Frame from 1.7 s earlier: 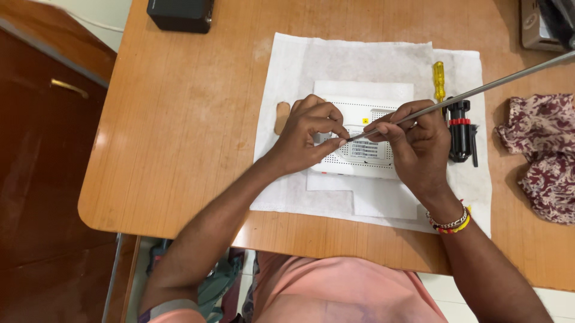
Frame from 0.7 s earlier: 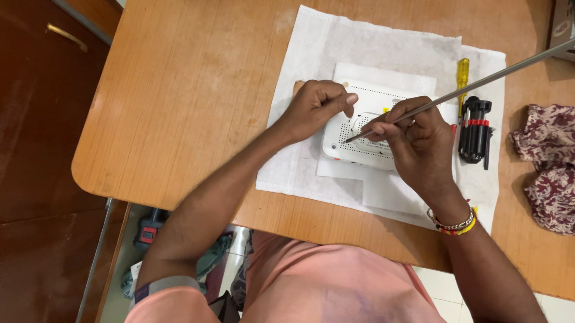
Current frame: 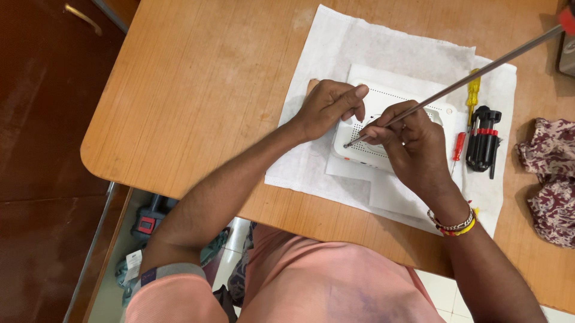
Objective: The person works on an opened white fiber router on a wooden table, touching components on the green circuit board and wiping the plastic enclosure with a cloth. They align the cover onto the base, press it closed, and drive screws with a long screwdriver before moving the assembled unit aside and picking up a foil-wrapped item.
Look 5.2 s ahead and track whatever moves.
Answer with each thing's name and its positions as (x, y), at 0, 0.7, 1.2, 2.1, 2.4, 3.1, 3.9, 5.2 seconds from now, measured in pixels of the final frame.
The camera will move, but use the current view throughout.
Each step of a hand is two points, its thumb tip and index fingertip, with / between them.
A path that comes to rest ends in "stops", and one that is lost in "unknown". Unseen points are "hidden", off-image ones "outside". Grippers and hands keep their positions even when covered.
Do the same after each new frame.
long screwdriver with black and red handle: (503, 60) (411, 82) (411, 77) (411, 88) (420, 87) (413, 91) (408, 98) (396, 100)
left hand: (363, 90)/(356, 122) (385, 116)/(382, 102) (383, 125)/(387, 113) (388, 129)/(384, 112) (384, 124)/(389, 116) (391, 134)/(388, 117) (388, 135)/(382, 126) (384, 135)/(369, 129)
right hand: (374, 131)/(382, 123) (349, 143)/(359, 131) (358, 137)/(355, 129) (351, 141)/(361, 131) (358, 137)/(361, 127) (356, 138)/(362, 133) stops

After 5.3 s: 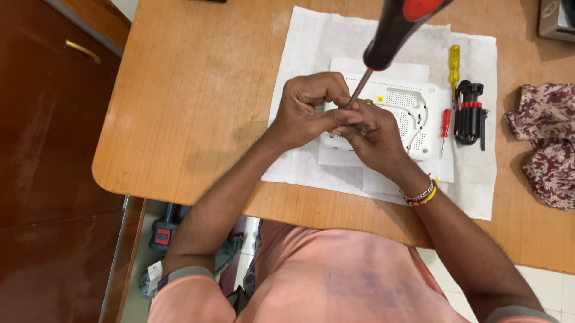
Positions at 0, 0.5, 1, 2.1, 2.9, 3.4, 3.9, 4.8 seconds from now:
white fiber router: (384, 115) (384, 115) (384, 115) (384, 115) (384, 115) (382, 117) (387, 112) (426, 85)
long screwdriver with black and red handle: (365, 79) (422, 3) (366, 16) (351, 46) stops
left hand: (357, 118)/(344, 114) (361, 66)/(368, 59) (326, 24)/(325, 24) (346, 84)/(347, 72) (331, 73)/(326, 71) (350, 101)/(327, 106) (352, 84)/(345, 82) (358, 75)/(367, 65)
right hand: (335, 130)/(338, 117) (351, 110)/(351, 96) (449, 82)/(454, 74) (339, 149)/(339, 123) (414, 108)/(430, 86) (418, 128)/(439, 107) (420, 126)/(440, 104) (414, 144)/(461, 90)

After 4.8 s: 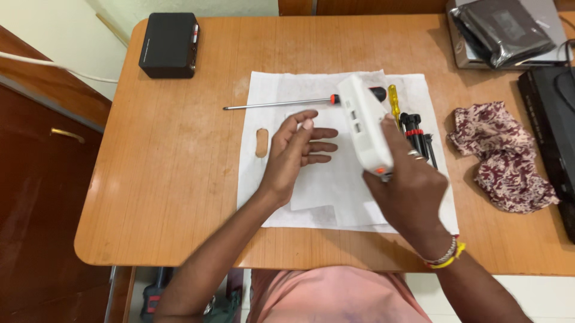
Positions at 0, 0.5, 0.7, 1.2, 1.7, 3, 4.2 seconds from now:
white fiber router: (365, 124) (380, 102) (373, 105) (294, 57) (228, 35) (223, 39) (244, 34)
foil-wrapped item: (503, 30) (503, 30) (503, 30) (503, 30) (503, 30) (503, 30) (519, 6)
left hand: (309, 124)/(318, 115) (329, 146)/(333, 135) (331, 148)/(332, 134) (276, 99)/(275, 92) (233, 60)/(233, 59) (219, 61)/(227, 56) (404, 112)/(408, 89)
right hand: (369, 172)/(390, 124) (413, 119)/(408, 97) (410, 114)/(397, 97) (329, 51)/(338, 26) (244, 25)/(243, 24) (239, 34)/(249, 31) (495, 32)/outside

